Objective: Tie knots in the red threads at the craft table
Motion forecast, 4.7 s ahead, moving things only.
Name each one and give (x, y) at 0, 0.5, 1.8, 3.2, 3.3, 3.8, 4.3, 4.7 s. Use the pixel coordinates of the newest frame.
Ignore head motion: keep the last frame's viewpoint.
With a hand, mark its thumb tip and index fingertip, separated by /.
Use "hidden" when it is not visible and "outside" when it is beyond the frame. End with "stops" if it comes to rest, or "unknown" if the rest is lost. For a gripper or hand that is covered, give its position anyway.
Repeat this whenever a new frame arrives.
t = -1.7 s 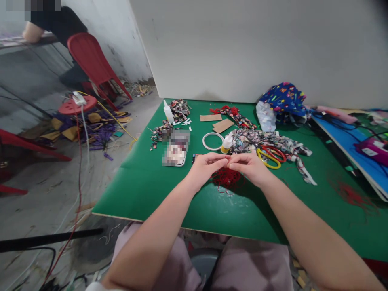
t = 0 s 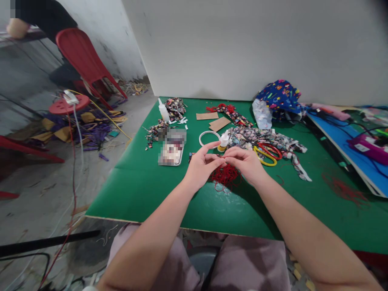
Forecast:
small bunch of red threads: (223, 166) (224, 167) (225, 171) (224, 170) (224, 170) (225, 172) stops
left hand: (226, 160)/(221, 143) (228, 161)/(222, 144) (227, 166)/(224, 145) (227, 173)/(226, 149) (228, 173)/(227, 149) (229, 173)/(224, 150) (231, 167)/(224, 146) (231, 169)/(225, 147)
right hand: (224, 159)/(224, 159) (224, 161)/(224, 162) (223, 162)/(224, 163) (223, 170)/(223, 168) stops

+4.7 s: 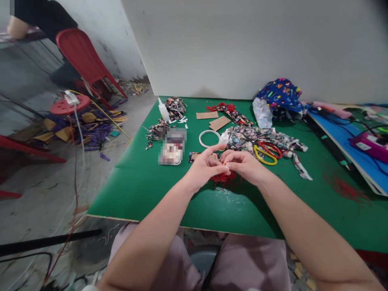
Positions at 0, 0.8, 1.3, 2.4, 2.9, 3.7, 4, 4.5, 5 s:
small bunch of red threads: (226, 173) (225, 169) (223, 168) (224, 157) stops
left hand: (231, 168)/(225, 146) (229, 163)/(225, 148) (229, 162)/(225, 148) (224, 158)/(225, 158) stops
right hand: (225, 167)/(225, 166) (223, 161)/(223, 163) (222, 160)/(223, 163) (226, 153)/(226, 156) (228, 150)/(223, 145) (225, 153)/(224, 153) (229, 149)/(224, 150) (225, 153)/(224, 153) (226, 152)/(225, 152)

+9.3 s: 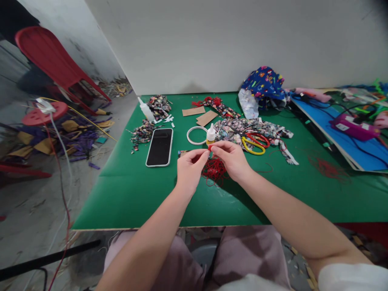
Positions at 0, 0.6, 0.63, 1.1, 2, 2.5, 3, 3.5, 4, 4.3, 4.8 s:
left hand: (209, 152)/(210, 150) (209, 153)/(210, 152) (209, 153)/(210, 152) (209, 154)/(211, 153) (211, 156)/(212, 156) stops

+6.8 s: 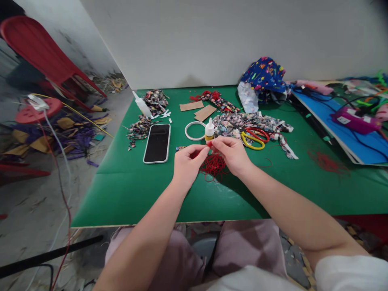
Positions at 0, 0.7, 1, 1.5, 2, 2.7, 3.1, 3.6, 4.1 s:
small bunch of red threads: (210, 147) (209, 148) (210, 152) (208, 148) (211, 147) (198, 128) (207, 126) (198, 140) (194, 141)
left hand: (209, 148)/(209, 148) (208, 148)/(209, 148) (209, 150)/(210, 150) (211, 151)/(212, 151) (212, 151)/(213, 148) (197, 139)/(199, 138) (202, 145)/(204, 142) (195, 135)/(189, 116) (194, 133)/(193, 120)
right hand: (212, 141)/(209, 142) (209, 146)/(207, 143) (208, 148)/(208, 145) (209, 146)/(210, 145) (210, 143)/(212, 145) (196, 108)/(203, 112) (210, 97)/(215, 102) (190, 125)/(193, 128) (187, 123)/(192, 128)

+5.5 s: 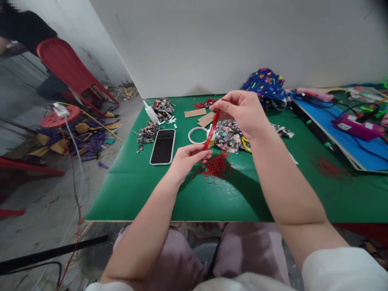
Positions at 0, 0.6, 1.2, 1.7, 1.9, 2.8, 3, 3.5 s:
small bunch of red threads: (212, 130) (201, 148) (212, 129) (221, 126) (221, 137) (227, 151) (226, 146) (231, 160)
left hand: (209, 151)/(209, 147) (198, 145)/(208, 140) (195, 145)/(210, 147) (204, 149)/(210, 159) (210, 138)/(213, 124) (228, 148)/(231, 154) (223, 146)/(228, 152) (230, 155)/(233, 160)
right hand: (214, 102)/(217, 107) (198, 129)/(203, 134) (214, 105)/(216, 110) (222, 102)/(224, 107) (219, 122)/(222, 126) (231, 140)/(231, 142) (245, 136)/(239, 138) (232, 153)/(232, 151)

